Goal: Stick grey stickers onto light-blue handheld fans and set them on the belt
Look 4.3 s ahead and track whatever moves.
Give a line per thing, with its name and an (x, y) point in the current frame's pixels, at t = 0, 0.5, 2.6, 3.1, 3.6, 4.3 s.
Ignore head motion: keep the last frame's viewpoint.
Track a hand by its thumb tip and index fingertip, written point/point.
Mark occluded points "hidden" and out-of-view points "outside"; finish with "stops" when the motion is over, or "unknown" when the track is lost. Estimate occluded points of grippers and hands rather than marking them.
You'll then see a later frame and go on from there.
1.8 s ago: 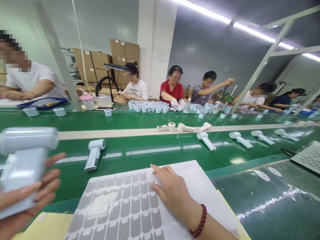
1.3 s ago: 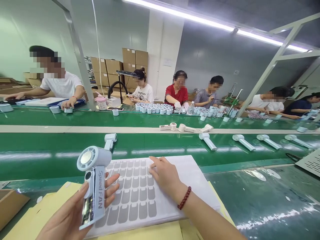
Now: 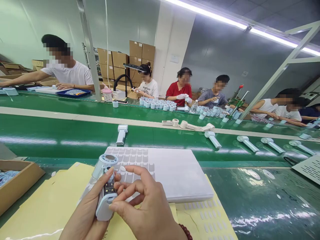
right hand: (108, 212)/(118, 170) (108, 210)/(116, 174) outside (100, 226)/(107, 227) (104, 217)/(107, 217) (98, 218)/(124, 168)

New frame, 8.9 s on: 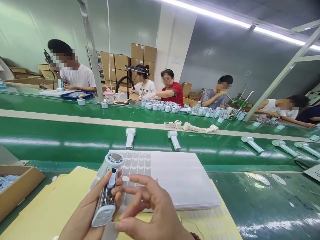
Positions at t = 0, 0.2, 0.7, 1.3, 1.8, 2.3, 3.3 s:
light-blue handheld fan: (109, 187) (106, 192) (102, 196) (103, 195) (103, 204) (79, 206) (85, 232)
grey sticker: (110, 231) (103, 231) (97, 228) (97, 225) (94, 238) hidden hidden
left hand: (111, 178)/(115, 175) (113, 182)/(113, 178) (111, 181)/(112, 179) (112, 184)/(109, 183) (107, 193)/(113, 183) (92, 213)/(97, 195) (102, 235)/(104, 214)
right hand: (110, 229)/(126, 178) (94, 238)/(118, 181) (102, 227)/(115, 183) (102, 227)/(113, 185) (86, 238)/(122, 168) outside/(108, 235) outside

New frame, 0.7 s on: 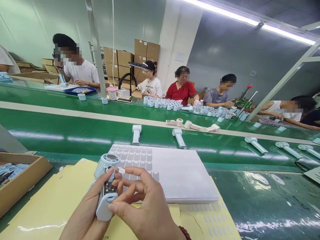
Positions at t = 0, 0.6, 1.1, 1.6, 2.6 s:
light-blue handheld fan: (107, 185) (108, 184) (108, 192) (85, 193) (91, 216)
grey sticker: (104, 211) (104, 209) (100, 221) hidden hidden
left hand: (115, 172)/(116, 170) (116, 174)/(114, 173) (112, 182)/(117, 173) (98, 200)/(101, 184) (107, 220)/(108, 202)
right hand: (108, 211)/(119, 173) (108, 211)/(117, 175) (94, 219)/(126, 160) (107, 229)/(112, 220) (109, 239)/outside

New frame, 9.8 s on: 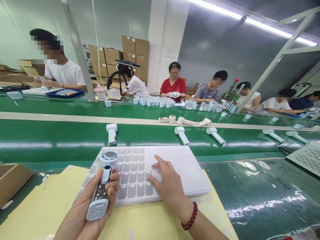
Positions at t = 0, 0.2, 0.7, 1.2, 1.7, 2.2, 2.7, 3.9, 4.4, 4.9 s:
light-blue handheld fan: (102, 185) (103, 184) (101, 190) (100, 190) (100, 190) (99, 197) (92, 197) (90, 215) (98, 203) (105, 194)
grey sticker: (149, 177) (148, 179) (98, 220) (96, 220) (95, 219) (91, 227) (83, 230) hidden hidden hidden
left hand: (99, 177)/(113, 167) (98, 177)/(112, 168) (106, 179)/(108, 171) (106, 178)/(107, 174) (105, 176)/(107, 173) (99, 189)/(108, 176) (90, 189)/(100, 178) (95, 216)/(97, 198) unknown
right hand: (152, 177)/(151, 158) (150, 174)/(149, 160) (97, 222)/(116, 180) (90, 224)/(112, 182) (93, 219)/(113, 182) (84, 225)/(116, 166) outside/(109, 178) outside (95, 232)/(99, 234) (101, 220)/(102, 222)

